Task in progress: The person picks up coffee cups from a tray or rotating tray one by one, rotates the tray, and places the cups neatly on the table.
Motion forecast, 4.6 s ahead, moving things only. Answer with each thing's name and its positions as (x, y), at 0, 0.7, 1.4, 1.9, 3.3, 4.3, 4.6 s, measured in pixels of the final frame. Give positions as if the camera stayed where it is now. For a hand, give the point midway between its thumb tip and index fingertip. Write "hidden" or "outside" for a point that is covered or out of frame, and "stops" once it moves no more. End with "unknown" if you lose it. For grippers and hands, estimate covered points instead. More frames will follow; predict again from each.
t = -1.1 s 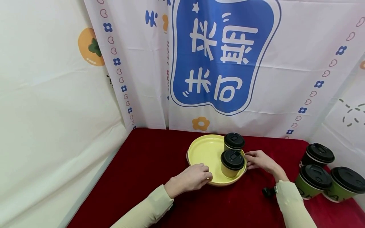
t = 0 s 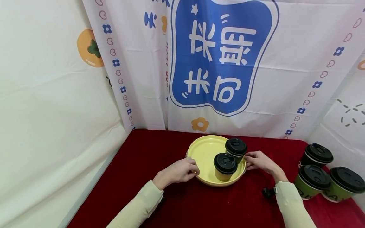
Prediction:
left hand: (193, 175) (194, 160) (185, 145) (183, 146) (184, 149) stops
right hand: (238, 157) (238, 158) (238, 158) (238, 158) (245, 144) (218, 153) (216, 157)

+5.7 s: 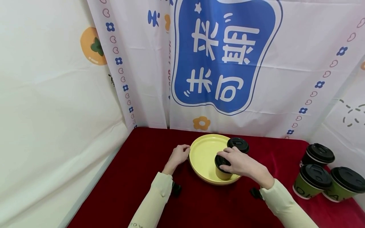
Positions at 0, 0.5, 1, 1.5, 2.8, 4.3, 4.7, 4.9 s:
brown paper cup with black lid: (225, 167) (225, 166) (231, 164) (258, 163) hidden hidden (341, 211) (341, 211)
right hand: (214, 161) (215, 160) (224, 155) (250, 154) unknown

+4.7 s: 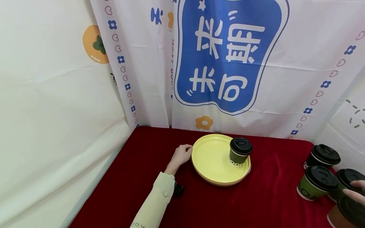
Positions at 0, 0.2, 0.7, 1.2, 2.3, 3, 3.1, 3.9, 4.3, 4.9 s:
left hand: (188, 147) (188, 147) (188, 147) (188, 147) (188, 147) (188, 147) (188, 147) (188, 146) (187, 149) (198, 166)

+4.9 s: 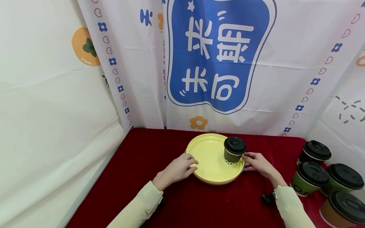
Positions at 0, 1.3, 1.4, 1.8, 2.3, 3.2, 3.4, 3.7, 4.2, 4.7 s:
left hand: (192, 166) (191, 173) (190, 173) (188, 171) (190, 170) (198, 178) (198, 177) (195, 176) (190, 172) (199, 169)

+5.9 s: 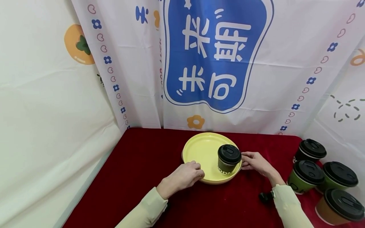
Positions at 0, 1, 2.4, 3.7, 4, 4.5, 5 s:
left hand: (197, 177) (189, 168) (178, 146) stops
right hand: (234, 155) (235, 155) (235, 155) (237, 146) (231, 145) (223, 146) (215, 152)

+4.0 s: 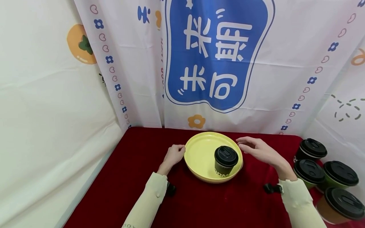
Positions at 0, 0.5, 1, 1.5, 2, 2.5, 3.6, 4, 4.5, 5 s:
black lidded cup with white lettering: (225, 161) (225, 161) (225, 161) (224, 161) (224, 162) (226, 162) (261, 143) (272, 142) (284, 145) (287, 151)
right hand: (232, 144) (224, 145) (216, 151) (214, 155) (214, 154) (217, 152) (255, 129) (264, 128) (275, 132) (277, 139)

